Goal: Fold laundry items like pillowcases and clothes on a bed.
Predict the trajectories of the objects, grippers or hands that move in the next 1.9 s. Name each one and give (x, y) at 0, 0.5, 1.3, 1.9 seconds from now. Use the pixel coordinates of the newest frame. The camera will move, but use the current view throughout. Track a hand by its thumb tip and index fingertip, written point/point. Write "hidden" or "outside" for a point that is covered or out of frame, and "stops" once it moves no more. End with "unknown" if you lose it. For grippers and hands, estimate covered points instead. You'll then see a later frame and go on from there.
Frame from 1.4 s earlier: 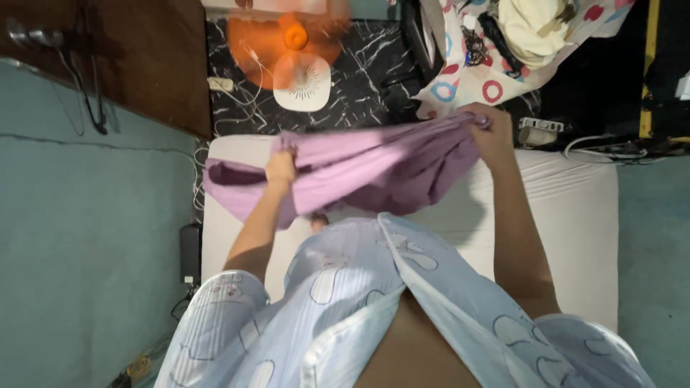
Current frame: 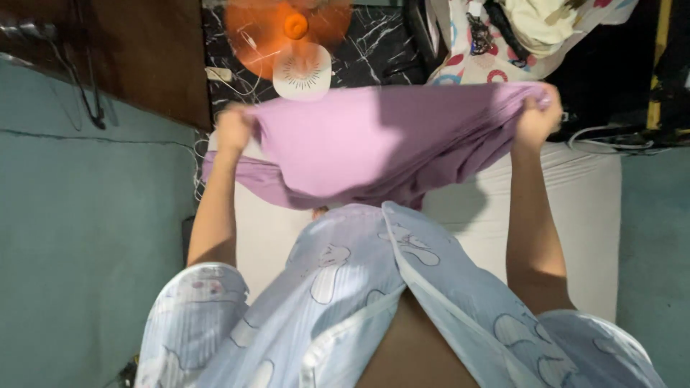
lilac purple cloth: (372, 143) (376, 156) (371, 170) (374, 146)
left hand: (253, 126)/(257, 119) (294, 153)/(286, 142) (334, 174)/(338, 172) (360, 176)/(366, 165)
right hand: (528, 98)/(533, 86) (485, 109)/(482, 96) (467, 105)/(473, 100) (456, 109)/(457, 99)

